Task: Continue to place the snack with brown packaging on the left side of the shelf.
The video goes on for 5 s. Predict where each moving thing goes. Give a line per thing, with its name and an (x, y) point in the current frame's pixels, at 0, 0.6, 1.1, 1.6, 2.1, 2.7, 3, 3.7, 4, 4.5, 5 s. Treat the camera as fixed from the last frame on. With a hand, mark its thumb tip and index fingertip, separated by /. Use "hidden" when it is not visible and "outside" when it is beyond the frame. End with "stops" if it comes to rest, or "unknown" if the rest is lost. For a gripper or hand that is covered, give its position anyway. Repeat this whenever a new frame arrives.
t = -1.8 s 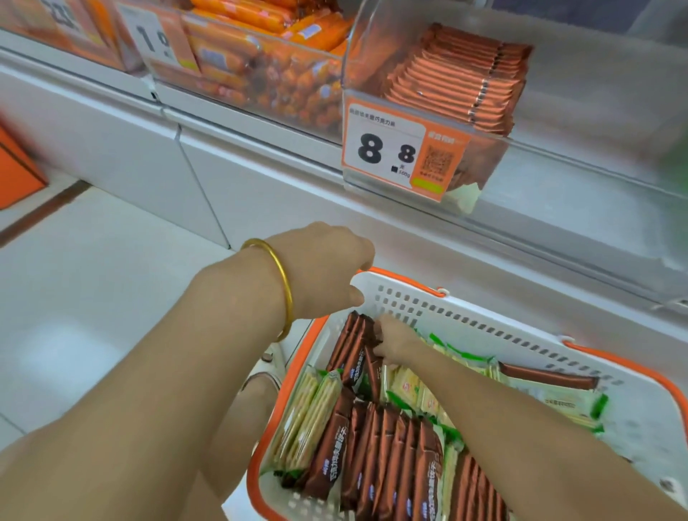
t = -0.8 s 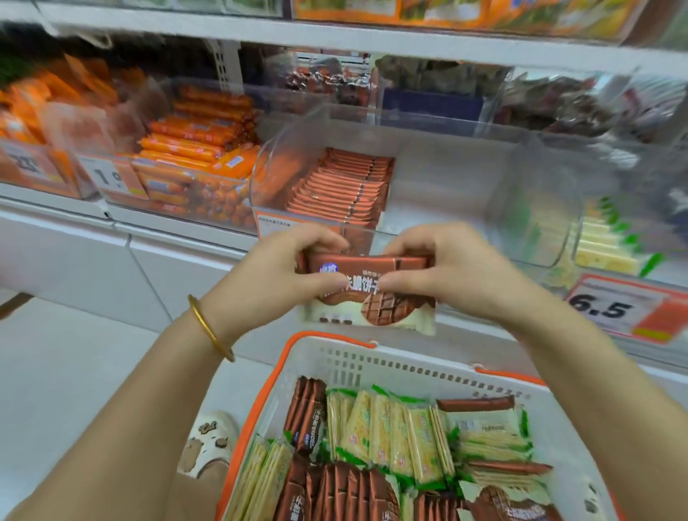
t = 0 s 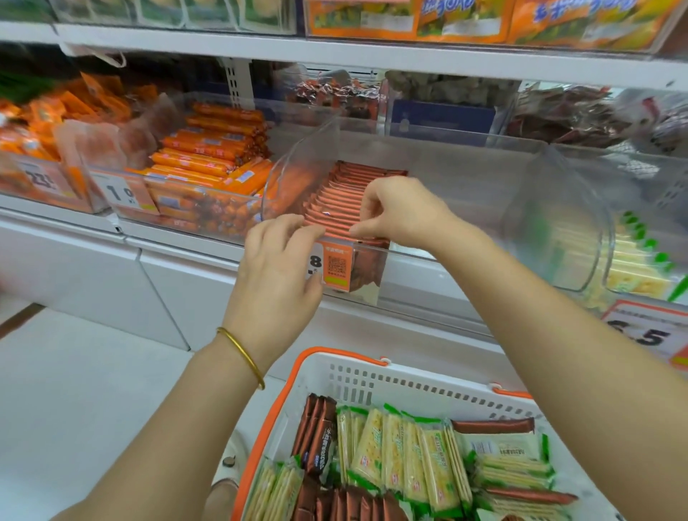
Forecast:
brown chocolate wafer packet: (324, 438) (324, 438) (325, 437) (379, 320) (357, 230) (359, 254) (363, 259) (350, 263) stops
left hand: (309, 274)/(315, 231) (320, 359)/(325, 335) (313, 364)/(314, 348) (352, 309)/(369, 301) (327, 209)/(343, 205) (323, 225)/(343, 232) (297, 218)/(332, 235) (292, 223)/(327, 217) (303, 234)/(349, 228) (467, 401)/(491, 404) (478, 449)/(489, 446)
right hand: (346, 231)/(365, 222) (333, 417)/(330, 394) (331, 414)/(336, 421) (397, 297)/(413, 305) (391, 250)/(389, 237) (393, 248)/(395, 246) (376, 235)/(388, 245) (370, 244)/(372, 262) (447, 204)/(438, 205) (555, 420)/(543, 422) (526, 490)/(545, 504)

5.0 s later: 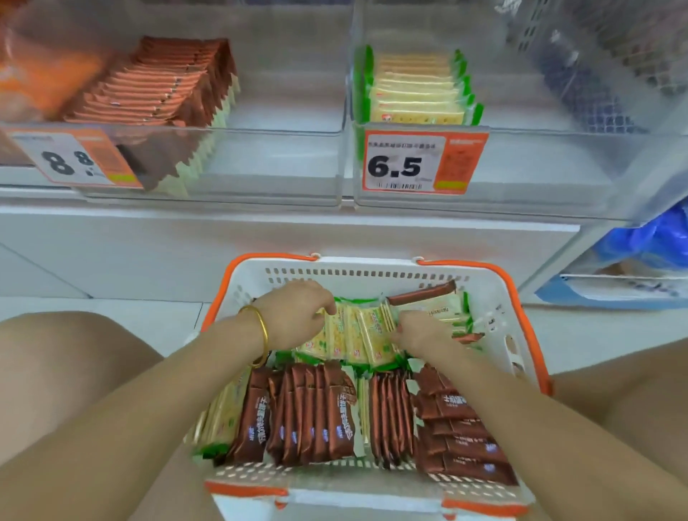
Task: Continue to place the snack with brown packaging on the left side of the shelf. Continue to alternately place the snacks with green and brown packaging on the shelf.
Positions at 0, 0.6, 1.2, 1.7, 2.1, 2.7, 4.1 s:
green-edged cracker packet: (443, 324) (413, 321) (383, 217) (417, 33) (441, 4) (413, 126) (423, 125)
brown chocolate wafer packet: (464, 339) (464, 339) (464, 339) (464, 339) (464, 339) (464, 339) (434, 344)
left hand: (320, 309)/(337, 305) (389, 342)/(399, 276) (376, 223)/(381, 203) (407, 51)/outside (380, 69)/(373, 26) (377, 112)/(369, 108) (379, 281)/(379, 268)
right hand: (390, 333)/(404, 339) (414, 311)/(420, 321) (405, 224)/(395, 239) (426, 55)/(417, 53) (469, 0)/outside (427, 121)/(431, 96) (461, 334)/(454, 336)

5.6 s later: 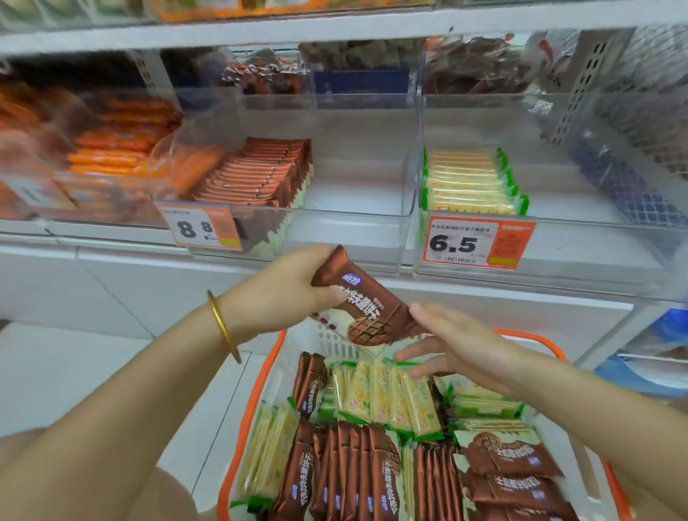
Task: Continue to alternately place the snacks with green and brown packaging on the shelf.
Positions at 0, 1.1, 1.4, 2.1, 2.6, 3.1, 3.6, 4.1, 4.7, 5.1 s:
brown chocolate wafer packet: (363, 304) (347, 166) (339, 159) (342, 157) (342, 157) (342, 157) (342, 157) (342, 157) hidden hidden
brown chocolate wafer packet: (468, 369) (468, 369) (468, 369) (468, 369) (468, 369) (461, 383) (403, 357) (338, 257) (352, 166) (341, 162)
left hand: (346, 291)/(347, 280) (310, 174)/(306, 178) (310, 179)/(306, 181) (297, 171)/(301, 181) (347, 353)/(345, 356) (379, 341)/(382, 330) (401, 403)/(398, 329) (316, 245)/(320, 231) (293, 186)/(305, 198) (297, 197)/(298, 214)
right hand: (408, 308)/(392, 323) (354, 164)/(364, 147) (356, 152)/(368, 129) (325, 113)/(317, 94) (467, 351)/(445, 351) (481, 378)/(467, 364) (404, 348)/(405, 353) (334, 248)/(340, 223) (350, 167)/(348, 157) (342, 148)/(343, 134)

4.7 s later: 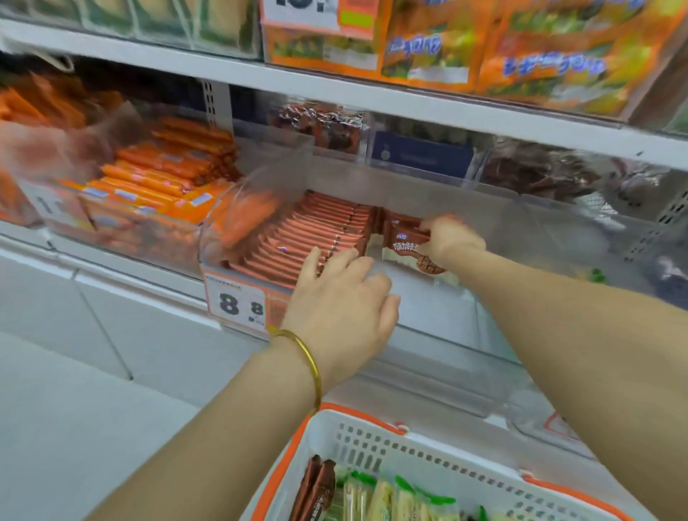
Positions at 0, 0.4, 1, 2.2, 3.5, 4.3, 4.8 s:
brown chocolate wafer packet: (417, 245) (404, 237) (399, 232) (399, 232) hidden hidden hidden
brown chocolate wafer packet: hidden hidden hidden outside (431, 248) (402, 241) (399, 238)
left hand: (396, 295)/(385, 292) (385, 298)/(371, 310) (403, 285)/(388, 277) outside (387, 259)/(368, 248) (384, 284)/(376, 274) (394, 302)/(386, 294)
right hand: (421, 250)/(419, 237) (414, 226)/(418, 211) (411, 212)/(416, 204) outside (422, 241)/(433, 229) (410, 225)/(410, 221) (418, 225)/(415, 214)

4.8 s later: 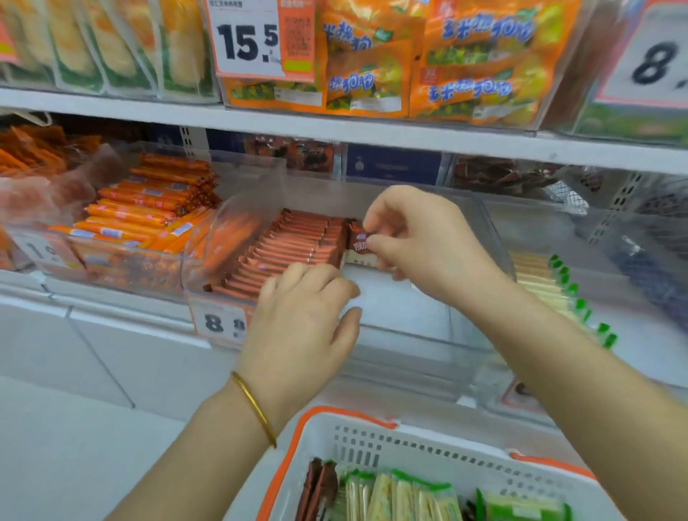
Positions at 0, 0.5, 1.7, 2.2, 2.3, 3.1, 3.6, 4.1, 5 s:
brown chocolate wafer packet: outside outside (386, 477) (406, 262) (397, 262) (378, 251) (378, 251) (378, 251) hidden
brown chocolate wafer packet: outside outside outside outside outside outside outside outside (392, 265)
left hand: (356, 308)/(352, 301) (357, 510)/(354, 478) (384, 474)/(388, 464) (353, 295)/(341, 286) (351, 294)/(349, 288) (355, 304)/(347, 295) outside/(386, 499) outside/(398, 515) (352, 296)/(353, 283)
right hand: (373, 237)/(367, 228) outside (399, 474)/(397, 451) (393, 252)/(404, 244) (390, 255)/(398, 247) (367, 221)/(375, 213) outside outside (392, 257)/(398, 245)

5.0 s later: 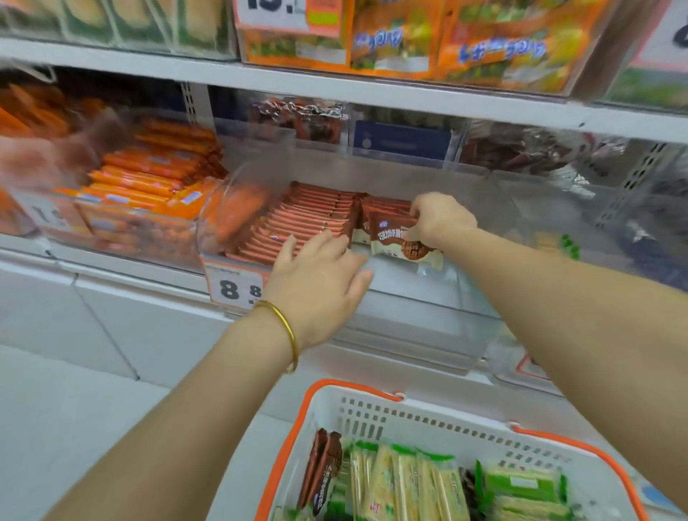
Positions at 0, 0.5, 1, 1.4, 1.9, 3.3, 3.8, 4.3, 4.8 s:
brown chocolate wafer packet: (404, 238) (386, 230) (389, 233) (389, 233) (389, 233) hidden hidden hidden hidden
brown chocolate wafer packet: outside outside outside outside outside (396, 236) (385, 234) (401, 246) (401, 246)
left hand: (370, 263)/(368, 252) (369, 265)/(370, 256) (414, 319)/(406, 311) (477, 516)/(475, 486) outside/(468, 487) (383, 266)/(374, 272) (376, 270)/(370, 281) (484, 456)/(458, 445) outside/(477, 506)
right hand: (404, 231)/(410, 219) (396, 230)/(410, 200) (453, 285)/(472, 278) outside outside (398, 227)/(404, 217) (396, 224)/(411, 197) (526, 498)/(519, 493) outside

